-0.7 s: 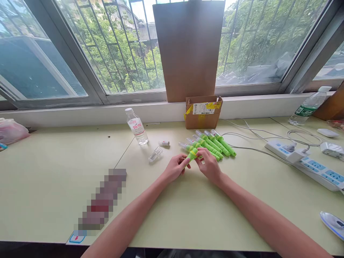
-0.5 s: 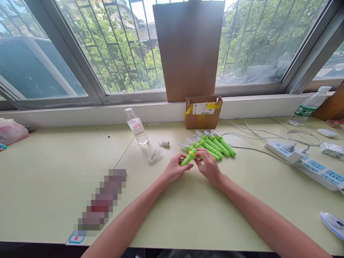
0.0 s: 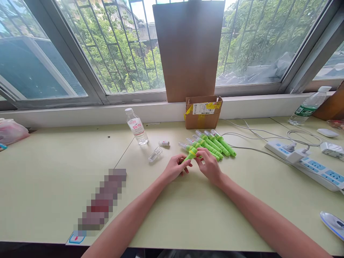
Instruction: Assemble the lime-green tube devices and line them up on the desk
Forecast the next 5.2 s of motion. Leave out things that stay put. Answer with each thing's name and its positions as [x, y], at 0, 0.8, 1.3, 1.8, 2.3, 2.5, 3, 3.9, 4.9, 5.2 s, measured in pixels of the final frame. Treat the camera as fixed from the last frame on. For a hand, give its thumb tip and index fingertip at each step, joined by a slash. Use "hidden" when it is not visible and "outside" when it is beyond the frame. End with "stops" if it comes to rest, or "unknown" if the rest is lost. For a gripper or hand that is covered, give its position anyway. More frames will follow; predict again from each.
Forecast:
lime-green tube body: [188, 159] [185, 162] [184, 162] [184, 161] [181, 159] [176, 156] [168, 154] [165, 151] [175, 154] [176, 155]
white nozzle tip with red dot: [164, 144] [164, 144] [164, 144] [164, 144] [164, 144] [164, 144] [164, 144] hidden [186, 154] [191, 150]
left hand: [191, 160]/[190, 162] [190, 160]/[190, 163] [189, 158]/[191, 164] [189, 157]/[189, 162] [185, 153]/[185, 157] [183, 151]/[180, 154] [175, 148]/[171, 152] [171, 147]/[167, 151] [182, 154]/[178, 156] [179, 158]/[178, 156]
right hand: [196, 157]/[196, 158] [192, 161]/[194, 156] [192, 161]/[194, 156] [192, 160]/[194, 155] [196, 156]/[193, 152] [194, 157]/[192, 152] [181, 152]/[179, 150] [168, 155]/[167, 146] [187, 157]/[188, 155] [192, 154]/[190, 148]

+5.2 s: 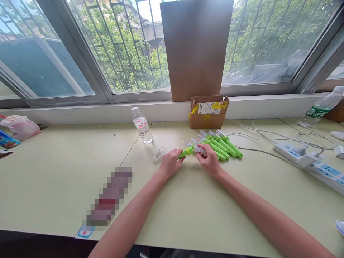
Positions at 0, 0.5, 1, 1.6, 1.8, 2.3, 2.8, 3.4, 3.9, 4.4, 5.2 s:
lime-green tube body: [181, 155] [180, 154] [179, 155] [180, 154] [170, 152] [163, 155] [176, 157] [177, 159] [172, 155] [172, 161] [180, 157]
white nozzle tip with red dot: [198, 150] [196, 156] [193, 154] [188, 151] [178, 143] [177, 144] [177, 141] [172, 140] [185, 150] [191, 164] [197, 162]
clear plastic cap: [160, 153] [160, 153] [160, 153] [160, 153] [160, 153] [173, 154] [187, 155] [192, 152] [204, 150] [194, 164] [199, 163]
left hand: [184, 157]/[183, 155] [181, 156]/[185, 154] [184, 159]/[191, 158] [181, 157]/[181, 154] [174, 152]/[171, 152] [167, 154]/[168, 156] [186, 150]/[186, 150] [186, 148]/[188, 153] [173, 157]/[174, 158] [179, 160]/[179, 162] [181, 162]/[191, 158]
right hand: [198, 154]/[196, 148] [193, 160]/[191, 153] [189, 162]/[189, 156] [198, 151]/[192, 153] [191, 156]/[189, 158] [191, 157]/[188, 159] [186, 164]/[188, 150] [193, 159]/[192, 150] [212, 147]/[204, 147] [187, 168]/[187, 159] [193, 164]/[192, 160]

